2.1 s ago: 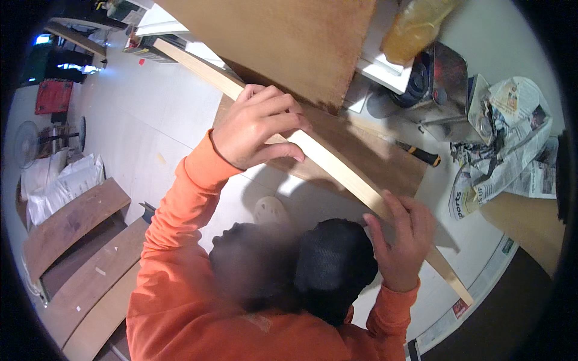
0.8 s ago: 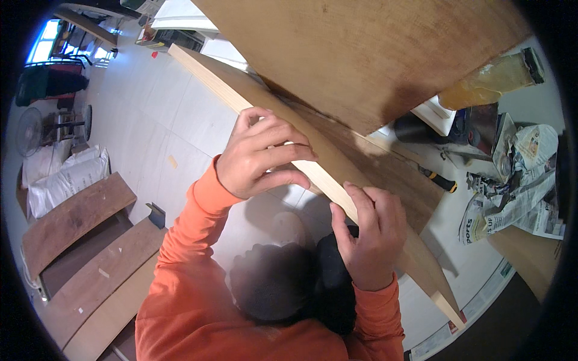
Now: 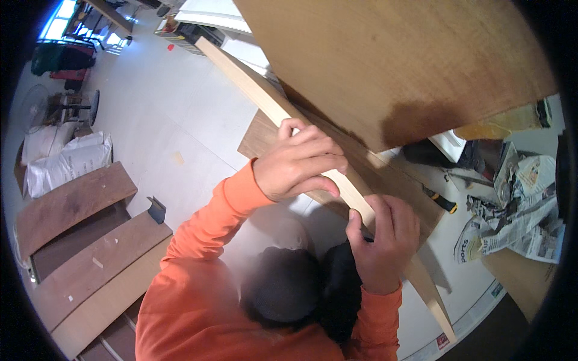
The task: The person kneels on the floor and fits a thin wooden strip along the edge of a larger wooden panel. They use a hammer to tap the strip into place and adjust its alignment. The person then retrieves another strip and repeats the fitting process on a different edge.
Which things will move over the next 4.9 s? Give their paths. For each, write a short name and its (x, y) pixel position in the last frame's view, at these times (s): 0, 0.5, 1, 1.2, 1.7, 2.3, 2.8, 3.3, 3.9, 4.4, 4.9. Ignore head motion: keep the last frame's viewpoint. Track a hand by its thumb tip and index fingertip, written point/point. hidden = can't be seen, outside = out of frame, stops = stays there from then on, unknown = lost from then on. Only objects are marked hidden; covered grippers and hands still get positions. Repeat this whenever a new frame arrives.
wooden panel with pale edge strip: (341, 180) (326, 159) (325, 150) (325, 153) (327, 152) (350, 163) (366, 173) (395, 209) stops
left hand: (334, 198)/(339, 171) (278, 137)/(285, 114) (278, 127)/(286, 108) (256, 104)/(267, 82) (211, 51)/(218, 40) (208, 39)/(217, 32) (209, 34)/(220, 21) (229, 128)/(214, 109) (325, 199)/(353, 158) unknown
right hand: (356, 212)/(371, 198) (345, 202)/(357, 187) (348, 199)/(360, 185) (347, 202)/(358, 187) (351, 198)/(361, 180) (364, 200)/(380, 179) (381, 197)/(408, 168) (466, 230)/(467, 223) unknown

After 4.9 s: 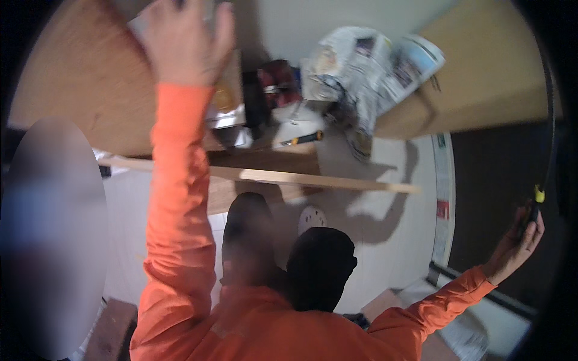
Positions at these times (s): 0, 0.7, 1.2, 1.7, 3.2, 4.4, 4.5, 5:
wooden panel with pale edge strip: (257, 176) (257, 176) (286, 183) (284, 187) (283, 175) (266, 174) (266, 173) (265, 169)
metal file with black and yellow handle: (545, 171) (456, 260) (408, 232) (405, 233) (405, 214) (361, 217) (352, 217) (333, 208)
left hand: (227, 1)/outside (428, 269)/(431, 258) (291, 191)/(276, 181) (286, 192)/(275, 181) (289, 184)/(272, 175) (266, 183)/(254, 171) (259, 182)/(245, 171) (258, 182)/(245, 168)
right hand: (533, 227)/(535, 211) (442, 256)/(440, 247) (404, 244)/(396, 241) (398, 242)/(390, 246) (399, 225)/(394, 228) (360, 231)/(357, 233) (351, 231)/(349, 233) (334, 225)/(334, 226)

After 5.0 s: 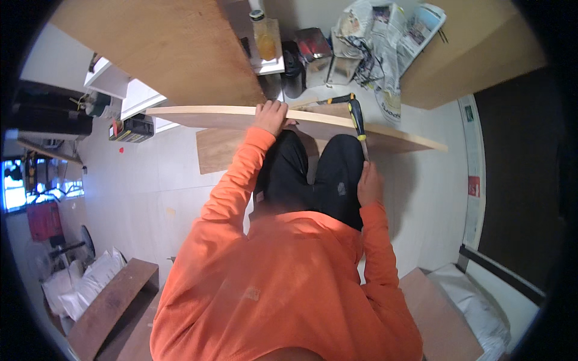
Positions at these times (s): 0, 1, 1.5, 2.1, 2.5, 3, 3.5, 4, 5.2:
wooden panel with pale edge strip: (303, 122) (292, 123) (287, 125) (272, 124) (263, 122) (251, 121) (254, 122) (255, 122) (242, 118)
metal file with black and yellow handle: (364, 148) (343, 142) (335, 149) (322, 140) (309, 136) (321, 139) (314, 139) (302, 137) (254, 122)
left hand: (295, 124)/(284, 110) (260, 102)/(256, 107) (264, 107)/(258, 111) (263, 101)/(256, 104) (245, 98)/(240, 100) (179, 101)/(161, 103) (166, 102)/(149, 112) (166, 100)/(165, 106) (168, 100)/(167, 105)
right hand: (365, 164)/(365, 169) (345, 156)/(347, 160) (335, 163)/(337, 168) (319, 155)/(324, 162) (311, 151)/(317, 156) (318, 152)/(316, 165) (311, 151)/(317, 159) (301, 148)/(307, 154) (254, 132)/(266, 135)

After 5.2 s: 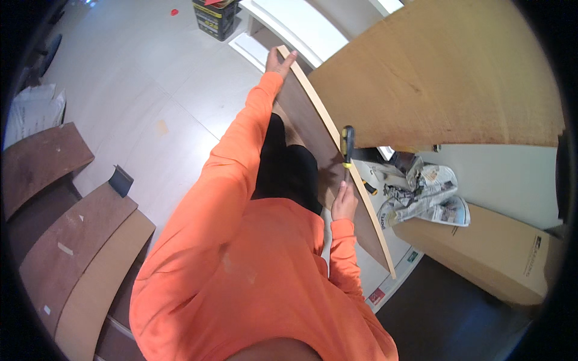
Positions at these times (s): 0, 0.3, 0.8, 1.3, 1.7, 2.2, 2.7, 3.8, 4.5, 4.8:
wooden panel with pale edge strip: (325, 144) (325, 145) (313, 128) (342, 160) (337, 139) (299, 111) (306, 123) (335, 159) (337, 169) (337, 170)
metal file with black and yellow handle: (346, 174) (345, 162) (330, 132) (312, 110) (303, 78) (298, 57) (322, 78) (313, 108) (324, 152) (321, 151)
left hand: (296, 53)/(280, 47) (297, 52)/(282, 48) (296, 53)/(281, 48) (278, 46)/(282, 49) (269, 44)/(280, 49) (263, 48)/(281, 48) (278, 45)/(284, 49) (284, 43)/(285, 48) (310, 92)/(305, 88) (307, 90)/(302, 86)
right hand: (342, 182)/(341, 188) (336, 168)/(335, 173) (324, 142)/(324, 147) (311, 118)/(314, 126) (298, 91)/(301, 98) (295, 67)/(300, 76) (318, 90)/(319, 91) (308, 121)/(311, 124) (320, 164)/(321, 163) (319, 162)/(319, 165)

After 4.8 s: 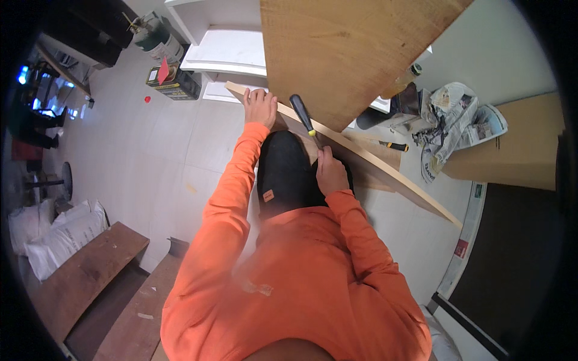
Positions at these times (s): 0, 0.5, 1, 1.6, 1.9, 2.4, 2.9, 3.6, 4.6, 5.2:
wooden panel with pale edge strip: (345, 149) (351, 152) (354, 154) (366, 161) (369, 163) (370, 163) (349, 150) (345, 149) (339, 148) (331, 136)
metal file with black and yellow handle: (317, 142) (342, 167) (372, 186) (402, 214) (414, 224) (442, 233) (446, 233) (400, 235) (378, 229) (365, 225)
left hand: (275, 98)/(271, 98) (269, 101)/(265, 100) (317, 120)/(314, 111) (320, 118)/(312, 118) (320, 116)/(312, 115) (318, 113)/(309, 112) (325, 118)/(319, 118) (333, 112)/(328, 109) (226, 75)/(221, 73) (234, 71)/(231, 69)
right hand: (319, 153)/(323, 154) (342, 175)/(344, 177) (368, 196)/(370, 197) (396, 221)/(393, 223) (411, 231)/(406, 233) (435, 235)/(429, 238) (438, 240)/(439, 238) (394, 235)/(395, 237) (376, 233)/(378, 235) (372, 228)/(373, 229)

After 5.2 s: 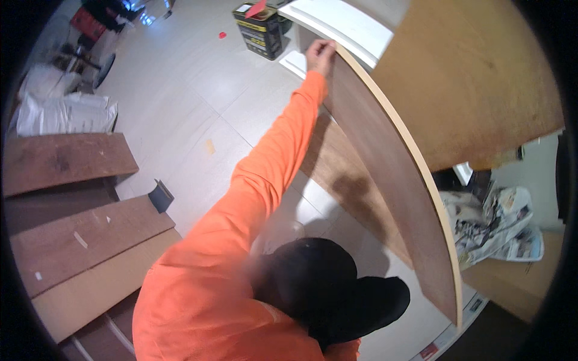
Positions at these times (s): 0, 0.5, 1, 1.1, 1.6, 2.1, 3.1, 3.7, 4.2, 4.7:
wooden panel with pale edge strip: (397, 176) (389, 161) (364, 129) (359, 125) (359, 114) (359, 112) (357, 107) (356, 110) (359, 129) (370, 139)
metal file with black and yellow handle: (369, 290) (364, 277) hidden hidden hidden hidden hidden hidden hidden hidden
left hand: (335, 46)/(333, 42) (350, 56)/(342, 45) (352, 60)/(334, 53) (349, 62)/(330, 55) (345, 73)/(331, 56) (344, 71)/(331, 55) (332, 64)/(337, 57) (334, 57)/(344, 55) (355, 55)/(340, 49) (351, 54)/(342, 49)
right hand: (368, 293)/(368, 295) (433, 188)/(437, 183) (394, 132)/(401, 121) (393, 140)/(399, 131) (385, 153)/(399, 139) (384, 148)/(398, 146) (382, 140)/(397, 140) (386, 129)/(398, 129) (387, 117)/(399, 113) (393, 142)/(412, 126)

